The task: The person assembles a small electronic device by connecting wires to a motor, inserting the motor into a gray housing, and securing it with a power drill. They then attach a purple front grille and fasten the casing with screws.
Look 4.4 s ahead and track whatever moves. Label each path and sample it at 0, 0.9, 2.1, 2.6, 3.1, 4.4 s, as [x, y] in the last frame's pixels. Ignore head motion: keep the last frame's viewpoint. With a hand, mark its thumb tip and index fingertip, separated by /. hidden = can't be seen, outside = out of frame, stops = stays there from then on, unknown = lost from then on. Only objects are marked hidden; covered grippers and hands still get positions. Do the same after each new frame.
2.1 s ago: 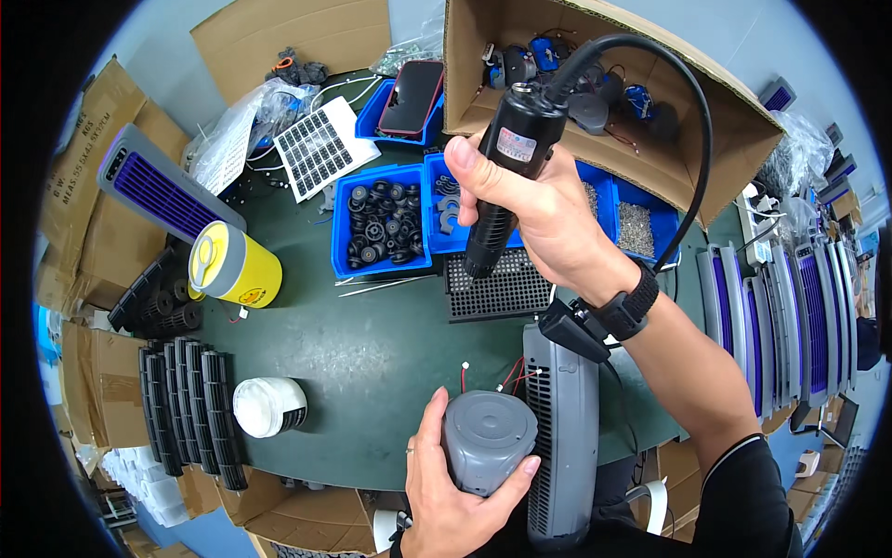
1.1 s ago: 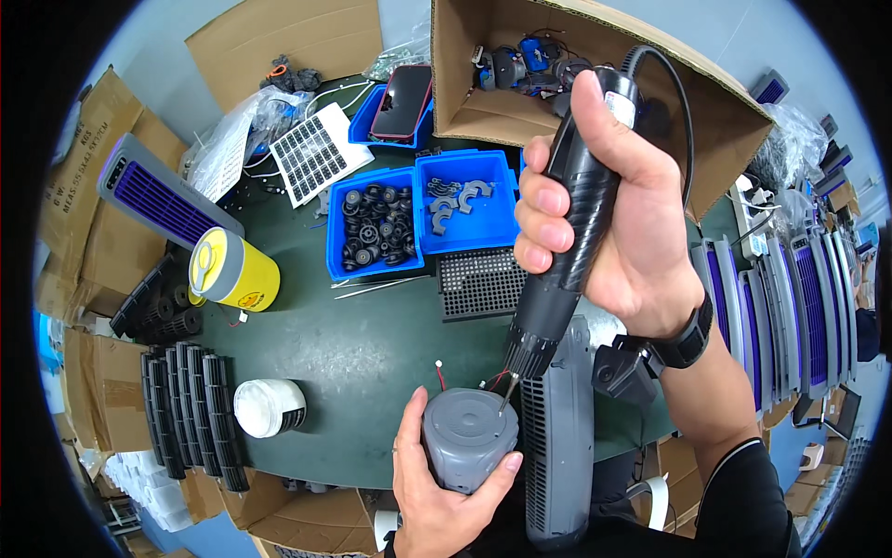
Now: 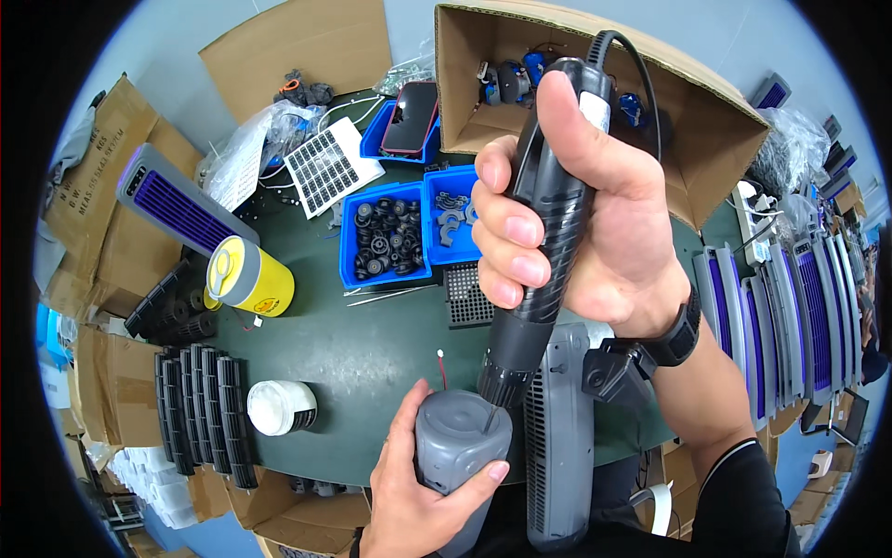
black electric screwdriver: [545, 230] [584, 183] [570, 191] [566, 195] [567, 200] [704, 287]
gray tower fan housing: [461, 460] [236, 347] [244, 349] [231, 344] stops
left hand: [501, 467]/[422, 387] [176, 342]/[112, 314] [204, 372]/[118, 353] [241, 501]/[168, 478] [572, 410]/[502, 344] [589, 387]/[519, 318]
right hand: [562, 81]/[490, 171] [537, 147]/[544, 172] [510, 169]/[537, 189] [503, 190]/[527, 193] [507, 202]/[525, 193] [655, 323]/[633, 275]

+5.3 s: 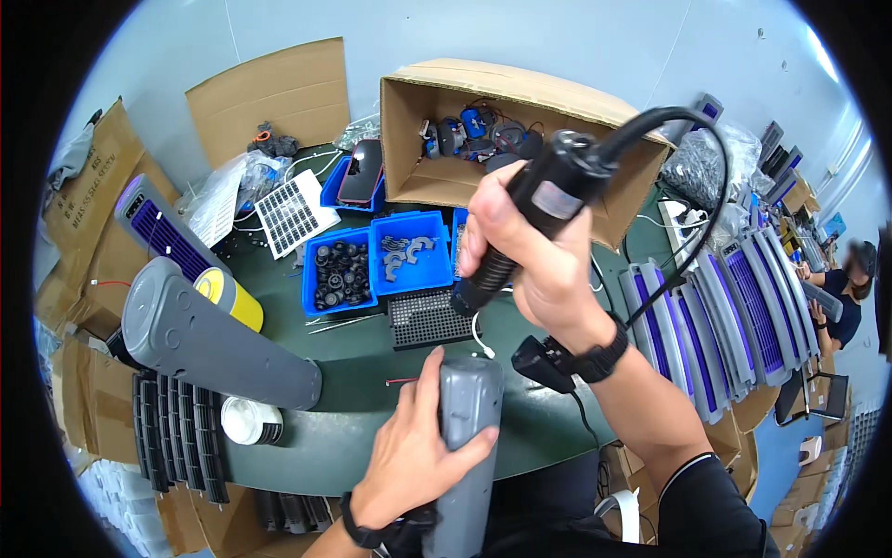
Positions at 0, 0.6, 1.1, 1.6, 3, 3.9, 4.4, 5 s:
black electric screwdriver: [530, 223] [421, 249] [396, 248] [454, 207] [428, 233] [390, 247] [473, 288] [452, 299]
gray tower fan housing: [466, 453] [437, 470] [436, 470] [443, 472] [446, 474] [446, 476] [439, 475] [436, 475]
left hand: [492, 437]/[430, 353] [467, 488]/[381, 424] [469, 478]/[389, 426] [475, 477]/[395, 427] [477, 477]/[396, 427] [474, 477]/[396, 429] stops
right hand: [474, 197]/[477, 210] [378, 239]/[390, 245] [352, 273]/[370, 255] [422, 170]/[400, 187] [389, 220]/[396, 234] [342, 269]/[362, 257] [465, 235]/[433, 271] [425, 277]/[431, 322]

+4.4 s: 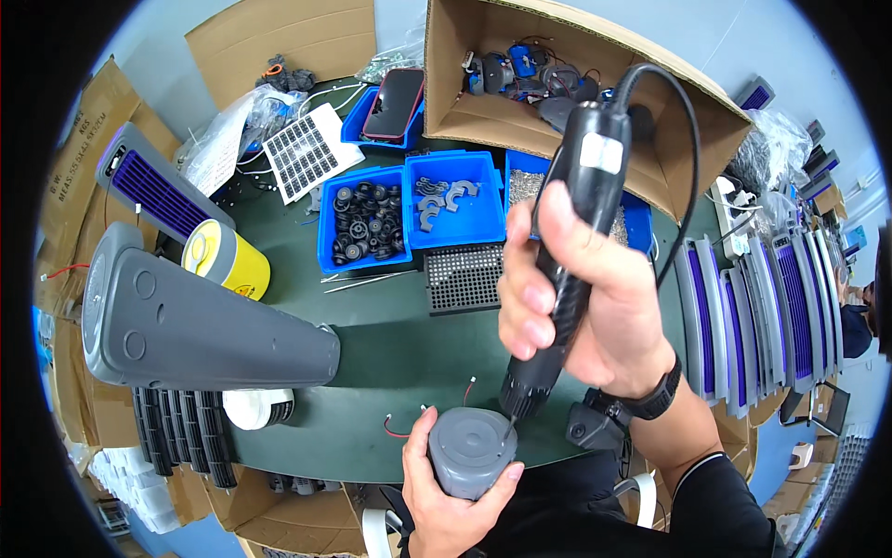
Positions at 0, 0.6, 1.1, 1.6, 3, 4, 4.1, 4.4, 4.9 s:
black electric screwdriver: [569, 258] [566, 279] [733, 248] [676, 306] [679, 286] stops
gray tower fan housing: [471, 458] [470, 457] [464, 460] [571, 557] [560, 395] stops
purple grille with gray frame: hidden hidden hidden [831, 307] [839, 280] [680, 397] [679, 391] [692, 297] [702, 355]
left hand: [513, 465]/[430, 412] [515, 463]/[432, 410] [499, 463]/[434, 408] outside/[349, 413] [460, 417]/[428, 353] [541, 437]/[571, 428] [535, 435]/[567, 428] [429, 362]/[420, 338] [467, 378]/[465, 373]
right hand: [561, 185]/[512, 229] [520, 241]/[511, 301] [797, 196]/[709, 150] [663, 305]/[682, 269] [831, 324]/[842, 307] [587, 511]/[584, 382] [589, 506]/[583, 376] [603, 391]/[594, 283] [605, 455]/[605, 331]

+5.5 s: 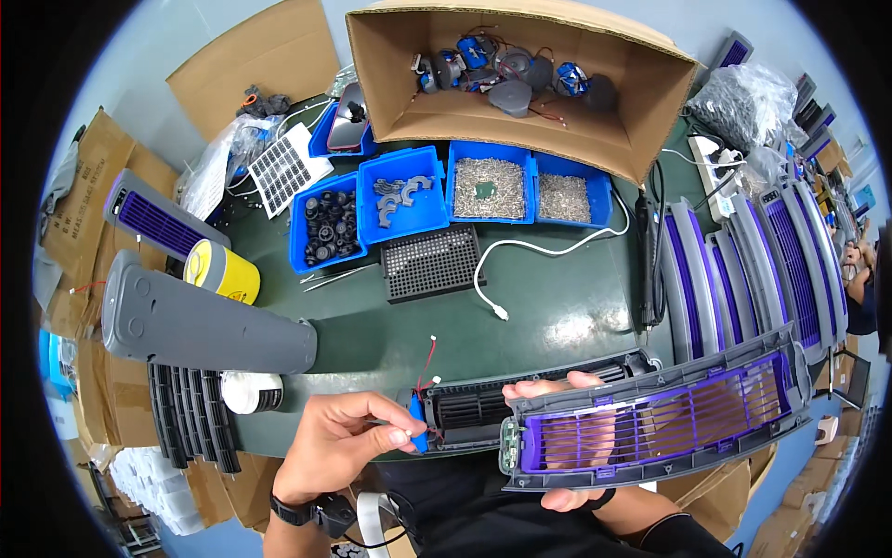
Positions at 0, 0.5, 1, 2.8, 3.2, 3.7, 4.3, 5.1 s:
purple grille with gray frame: [658, 418] [658, 407] [646, 433] [646, 428] [646, 418] [641, 417] [629, 426] [582, 482]
left hand: [409, 436]/[416, 429] [419, 472]/[418, 466] [469, 453]/[471, 450] [478, 435]/[451, 414] [476, 442]/[459, 420] [423, 381]/[436, 373] [429, 396]/[433, 414] [453, 416]/[440, 410]
right hand: [540, 512]/[574, 365] [518, 491]/[560, 353] [508, 509]/[541, 377] [510, 513]/[542, 375] [506, 506]/[541, 367] [501, 502]/[532, 361] [491, 499]/[526, 365] [447, 496]/[497, 386]

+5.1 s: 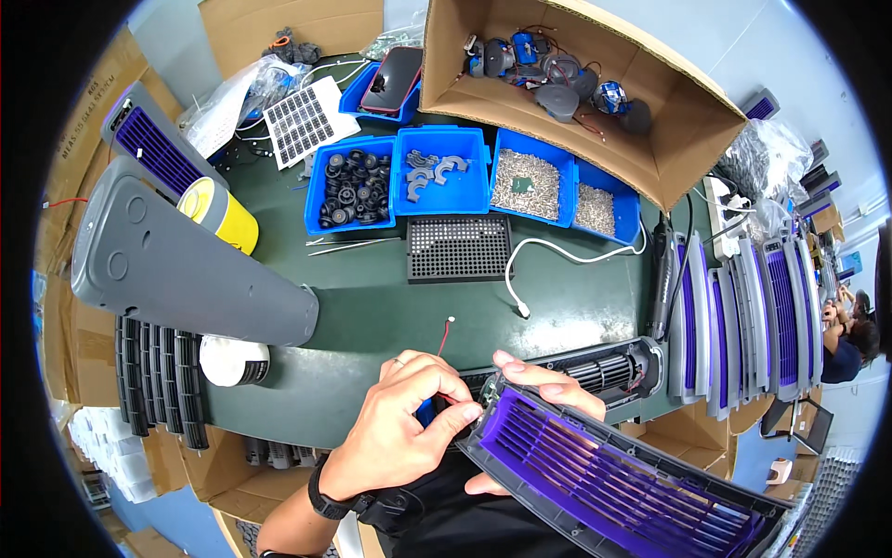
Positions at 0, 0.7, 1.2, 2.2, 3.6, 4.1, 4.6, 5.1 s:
purple grille with gray frame: [617, 481] [619, 483] [629, 447] [634, 410] [641, 404] [633, 401] [632, 422] [618, 499]
left hand: [474, 411]/[461, 403] [476, 415]/[466, 413] [447, 320]/[463, 327] [456, 403]/[450, 396] [457, 413]/[463, 415] [461, 403]/[454, 396] [480, 416]/[456, 399] [547, 526]/[575, 496]
right hand: [463, 495]/[548, 384] [462, 494]/[543, 391] [477, 490]/[557, 366] [507, 498]/[542, 360] [505, 510]/[528, 375] [520, 503]/[545, 355] [496, 502]/[532, 371] [522, 455]/[515, 394]

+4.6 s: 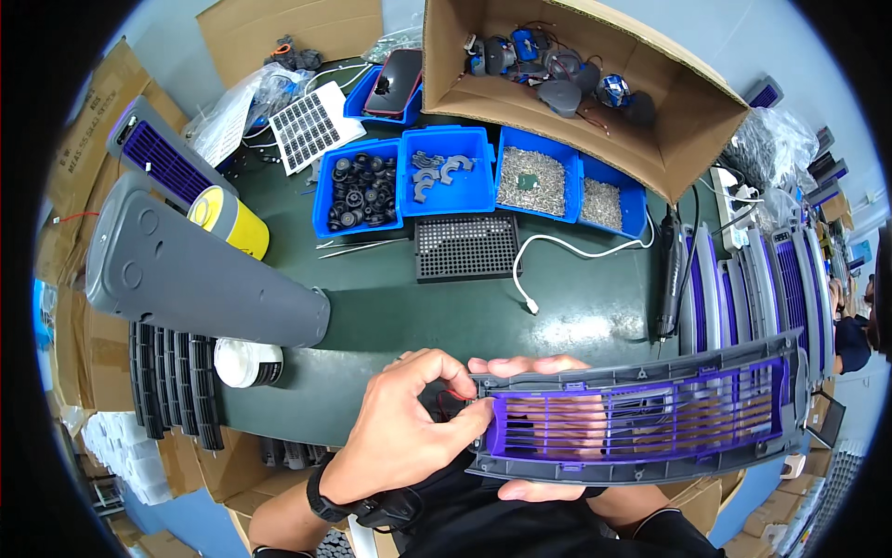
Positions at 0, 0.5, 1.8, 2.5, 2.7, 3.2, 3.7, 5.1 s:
purple grille with gray frame: [638, 416] [625, 494] [532, 383] [526, 375] [533, 378] [531, 378] [527, 375] [529, 406]
white charging cable: [571, 250] [571, 250] [658, 277] [651, 279] [654, 282] [655, 280] [661, 257] [593, 216]
left hand: [489, 412]/[466, 396] [554, 521]/[582, 490] [507, 393]/[512, 365] [520, 396]/[523, 364] [524, 393]/[525, 365] [525, 392]/[526, 364] [520, 393]/[521, 362] [508, 422]/[508, 397]
right hand: [505, 496]/[537, 366] [531, 450]/[524, 389] [663, 369]/[670, 340] [639, 371]/[639, 365] [637, 372]/[639, 369] [639, 371]/[641, 363] [643, 313]/[645, 306] [607, 397]/[613, 381]

